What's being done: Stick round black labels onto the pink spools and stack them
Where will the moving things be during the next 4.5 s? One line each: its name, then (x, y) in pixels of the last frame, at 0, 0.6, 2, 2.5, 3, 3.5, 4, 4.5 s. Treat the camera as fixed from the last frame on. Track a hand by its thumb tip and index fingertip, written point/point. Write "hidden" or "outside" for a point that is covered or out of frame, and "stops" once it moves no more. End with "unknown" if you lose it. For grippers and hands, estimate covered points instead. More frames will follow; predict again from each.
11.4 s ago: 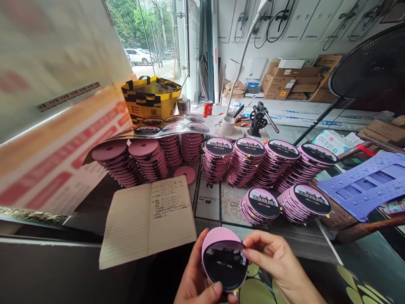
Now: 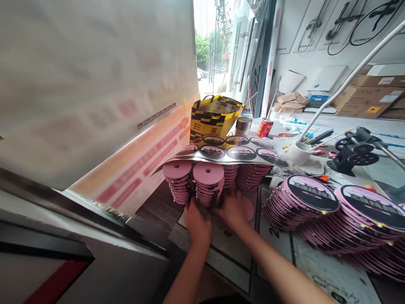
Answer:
stack of unlabeled pink spools: (208, 186) (223, 224) outside stops
sheet of round black labels: (225, 150) (225, 150) (232, 143) (319, 154) outside outside outside outside
pink spool: (208, 173) (226, 214) outside stops
left hand: (204, 212)/(195, 195) (214, 249)/(202, 224) (275, 162)/(270, 153) unknown
right hand: (214, 208)/(219, 196) (229, 246)/(235, 223) unknown

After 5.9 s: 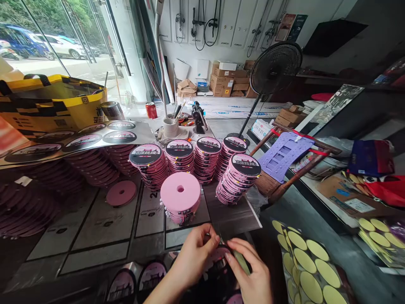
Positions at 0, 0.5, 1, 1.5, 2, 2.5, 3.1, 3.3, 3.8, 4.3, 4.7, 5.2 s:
sheet of round black labels: (184, 279) (184, 279) (170, 285) outside stops
round black label: (220, 263) (219, 260) (233, 234) (188, 201) outside outside outside outside outside outside (169, 301) (199, 265)
pink spool: (180, 190) (180, 190) (180, 190) (178, 218) outside outside (168, 301) (168, 302) (168, 302) (166, 303) (168, 298) (198, 267)
left hand: (225, 235)/(215, 245) (219, 231)/(217, 239) (206, 249)/(215, 239) (158, 243)/(153, 208) outside/(154, 271) outside/(151, 276) outside/(151, 276) outside/(150, 276) outside/(151, 276) outside/(148, 278) outside/(147, 282) (167, 273)/(157, 238)
right hand: (230, 253)/(227, 247) (235, 262)/(227, 265) (244, 215)/(243, 209) (196, 203)/(202, 194) (179, 284)/(184, 279) (182, 289)/(188, 288) (182, 287)/(188, 286) (183, 289)/(188, 286) (183, 289)/(188, 286) (183, 286)/(189, 286) (183, 284)/(188, 286) (207, 255)/(209, 248)

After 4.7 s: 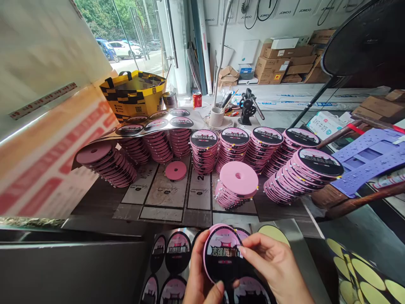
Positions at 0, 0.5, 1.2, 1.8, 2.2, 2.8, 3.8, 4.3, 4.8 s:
stack of unlabeled pink spools: (235, 186) (235, 186) (222, 183) (217, 184) stops
sheet of round black labels: (227, 269) (227, 269) (227, 269) (227, 269) (227, 269) (227, 269) (223, 248) (225, 262) (225, 262)
round black label: (225, 255) (249, 239) (251, 199) (248, 197) stops
pink spool: (223, 253) (246, 240) (251, 200) (248, 199) stops
round black label: (241, 239) (241, 239) (241, 239) (241, 239) (246, 244) (248, 245) (234, 206) (225, 181) (226, 238)
pink spool: (239, 177) (239, 177) (223, 174) (217, 174) (217, 174) (217, 174) (217, 174) (221, 189) (224, 236)
left hand: (222, 277)/(207, 235) (222, 235)/(210, 206) (220, 201)/(202, 176) (234, 236)/(240, 218) (245, 241)/(250, 219) (244, 229)/(248, 219) (239, 229)/(247, 224) (203, 197)/(201, 180) (216, 256)/(211, 212)
right hand: (237, 248)/(240, 251) (261, 232)/(258, 229) (258, 191)/(258, 194) (248, 235)/(246, 226) (250, 238)/(248, 235) (257, 243)/(252, 241) unknown

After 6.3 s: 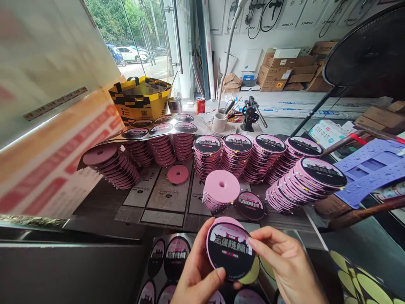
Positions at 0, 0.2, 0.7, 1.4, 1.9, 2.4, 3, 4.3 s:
sheet of round black labels: (226, 274) (226, 274) (226, 274) (226, 274) (226, 274) (260, 281) (259, 274) (252, 270)
round black label: (231, 249) (230, 249) (228, 245) (251, 200) stops
pink spool: (229, 247) (229, 248) (226, 244) (251, 201) stops
left hand: (226, 267)/(214, 221) (225, 268)/(213, 223) (225, 260)/(215, 226) (207, 234)/(217, 224) (217, 248)/(228, 230) (247, 253)/(256, 233) (248, 239)/(255, 231) (248, 240)/(257, 231)
right hand: (247, 240)/(249, 241) (246, 241)/(248, 241) (242, 233)/(242, 226) (263, 195)/(261, 195) (244, 235)/(237, 231) (256, 252)/(252, 236) (258, 249)/(252, 247) (258, 253)/(256, 249)

